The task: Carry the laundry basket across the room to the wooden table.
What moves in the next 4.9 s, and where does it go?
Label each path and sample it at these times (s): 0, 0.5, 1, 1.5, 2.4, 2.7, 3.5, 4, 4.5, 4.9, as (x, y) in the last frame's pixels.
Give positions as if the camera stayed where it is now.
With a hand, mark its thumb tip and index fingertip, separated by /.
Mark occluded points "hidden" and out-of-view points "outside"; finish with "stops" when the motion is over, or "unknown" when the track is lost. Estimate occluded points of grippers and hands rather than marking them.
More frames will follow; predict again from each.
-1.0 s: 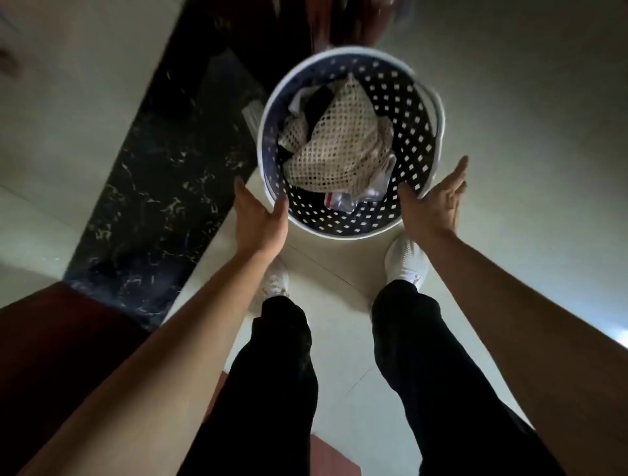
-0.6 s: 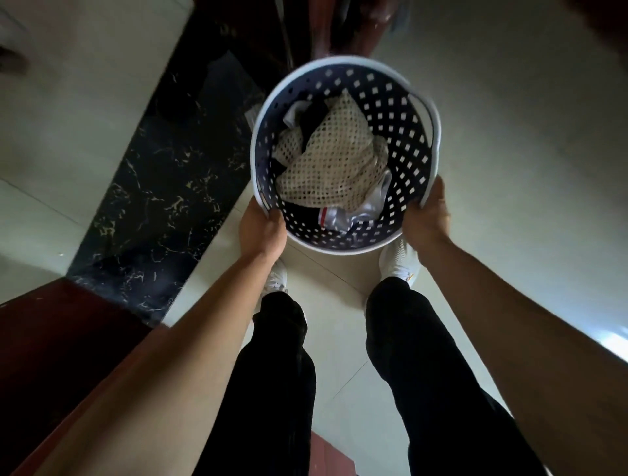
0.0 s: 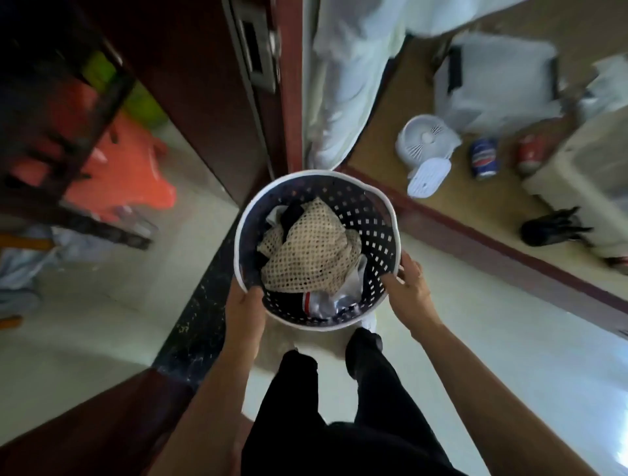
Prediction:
round perforated laundry basket with clothes: (317, 249) (431, 216) (575, 150) outside outside outside hidden hidden hidden outside
left hand: (259, 294)/(258, 269) (308, 243)/(331, 210) (449, 114)/(510, 63) outside outside outside unknown
right hand: (384, 273)/(382, 249) (520, 318)/(598, 240) (613, 296)/outside outside outside outside unknown

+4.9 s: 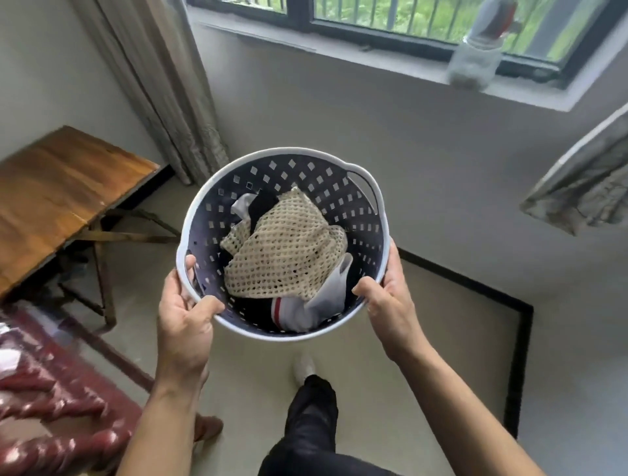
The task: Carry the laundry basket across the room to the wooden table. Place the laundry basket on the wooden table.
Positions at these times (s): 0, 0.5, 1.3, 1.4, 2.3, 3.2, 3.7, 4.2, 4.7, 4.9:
round perforated laundry basket with clothes: (284, 243) (254, 94) (72, 77) (43, 81) outside outside outside outside outside outside
left hand: (221, 302)/(203, 258) (211, 130)/(195, 104) (63, 117)/(32, 98) (35, 121)/outside outside outside outside outside outside outside
right hand: (360, 289)/(367, 232) (304, 124)/(307, 91) (132, 81)/(109, 61) (106, 84)/(81, 62) (50, 93)/(32, 78) (14, 120)/(34, 113) outside outside outside outside

